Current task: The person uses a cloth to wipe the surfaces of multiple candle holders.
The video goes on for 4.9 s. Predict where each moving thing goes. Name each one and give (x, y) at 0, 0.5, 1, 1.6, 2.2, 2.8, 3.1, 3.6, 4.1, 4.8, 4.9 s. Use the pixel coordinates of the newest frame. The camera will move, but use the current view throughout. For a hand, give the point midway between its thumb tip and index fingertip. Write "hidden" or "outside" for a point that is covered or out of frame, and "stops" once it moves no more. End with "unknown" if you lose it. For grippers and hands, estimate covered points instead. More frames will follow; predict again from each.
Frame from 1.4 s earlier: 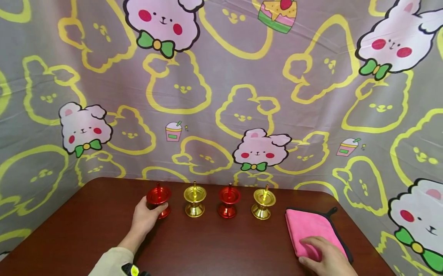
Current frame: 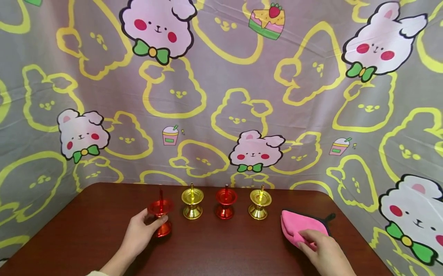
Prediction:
red metallic candle holder: (161, 217) (173, 234) (201, 246) (220, 255) (221, 255) (221, 256) (221, 256) (221, 258) (222, 256) stops
pink cloth with black trim: (305, 231) (287, 245) (262, 247) (248, 252) (243, 255) (237, 248) (237, 247) (236, 249) (236, 249) (240, 249) (240, 249)
left hand: (165, 214) (178, 231) (206, 245) (224, 254) (225, 256) (227, 261) stops
right hand: (296, 242) (283, 240) (260, 233) (241, 229) (234, 239) (231, 255) (230, 258) (226, 261) (226, 258) (236, 253) (236, 253)

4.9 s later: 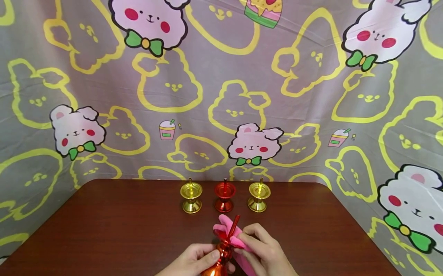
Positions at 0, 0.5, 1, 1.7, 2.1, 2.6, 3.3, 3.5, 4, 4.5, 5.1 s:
red metallic candle holder: (224, 250) (224, 251) (224, 249) (222, 251) (221, 253) (222, 253) (224, 251) (224, 249) (223, 245) (222, 241) (222, 241)
left hand: (225, 255) (226, 258) (227, 258) (227, 259) (219, 257) (224, 259) (227, 257) (229, 254) (228, 251) (221, 242) (224, 242)
right hand: (234, 248) (233, 251) (232, 253) (229, 252) (229, 250) (230, 251) (229, 254) (229, 251) (230, 248) (230, 238) (229, 240)

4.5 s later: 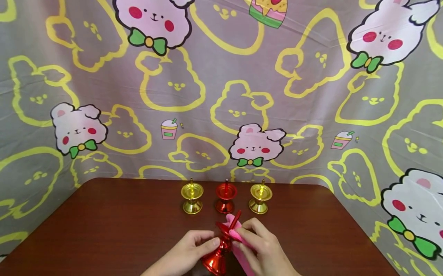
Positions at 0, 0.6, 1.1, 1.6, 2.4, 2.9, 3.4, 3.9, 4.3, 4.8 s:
red metallic candle holder: (224, 243) (223, 243) (222, 243) (220, 243) (222, 250) (223, 250) (222, 247) (219, 243) (217, 235) (223, 235)
left hand: (223, 245) (226, 244) (225, 244) (224, 246) (225, 250) (226, 253) (225, 254) (222, 247) (216, 232) (222, 233)
right hand: (232, 241) (230, 243) (229, 242) (227, 246) (231, 245) (231, 249) (229, 250) (231, 241) (241, 225) (235, 234)

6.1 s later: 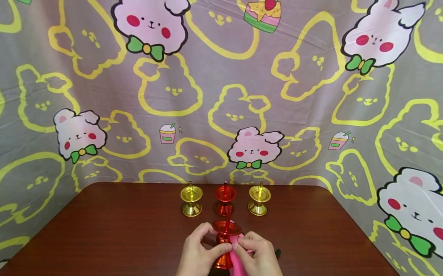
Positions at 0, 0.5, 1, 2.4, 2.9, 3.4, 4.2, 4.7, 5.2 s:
pink cloth with black trim: (237, 254) (245, 255) (244, 258) (244, 256) (246, 257) (239, 255) (243, 260) stops
right hand: (232, 247) (237, 239) (235, 246) (236, 241) (235, 245) (232, 246) (235, 245) (233, 247) (234, 249)

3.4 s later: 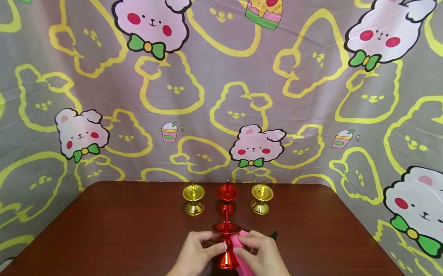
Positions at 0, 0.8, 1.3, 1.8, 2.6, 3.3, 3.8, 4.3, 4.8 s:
left hand: (227, 244) (223, 242) (225, 247) (230, 245) (229, 241) (226, 242) (227, 242) (225, 241) (220, 236)

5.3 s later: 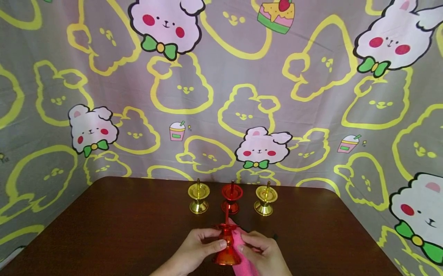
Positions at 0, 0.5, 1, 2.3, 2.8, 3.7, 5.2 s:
red metallic candle holder: (226, 239) (225, 240) (226, 238) (227, 241) (226, 239) (216, 235) (164, 199)
left hand: (227, 241) (229, 243) (226, 238) (229, 243) (230, 241) (218, 235) (161, 200)

